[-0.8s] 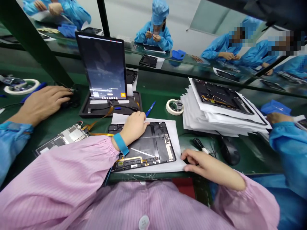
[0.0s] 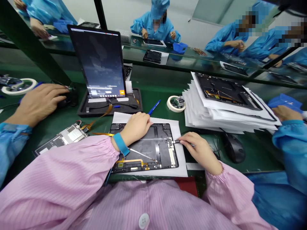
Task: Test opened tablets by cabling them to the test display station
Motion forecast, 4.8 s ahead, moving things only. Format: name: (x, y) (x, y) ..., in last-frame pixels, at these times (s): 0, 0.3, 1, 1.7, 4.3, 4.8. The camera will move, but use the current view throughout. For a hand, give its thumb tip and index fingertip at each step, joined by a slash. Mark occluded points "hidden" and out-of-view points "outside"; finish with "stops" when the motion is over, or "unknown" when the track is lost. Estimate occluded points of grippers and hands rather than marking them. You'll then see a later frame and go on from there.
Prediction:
black USB test cable: (178, 141) (180, 143) (175, 147) (178, 148) hidden (176, 147)
left hand: (152, 123)/(148, 125) (156, 121)/(149, 124) (158, 125)/(149, 127) (157, 126)/(148, 128) (111, 88)/(110, 73) (157, 122)/(154, 120)
right hand: (182, 140)/(178, 141) (183, 141)/(178, 142) (178, 151)/(173, 146) (182, 149)/(177, 146) unknown

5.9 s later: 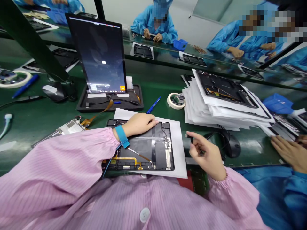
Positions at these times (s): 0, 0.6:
black USB test cable: (190, 137) (176, 143)
right hand: (191, 146)/(187, 134) (176, 146)/(174, 143)

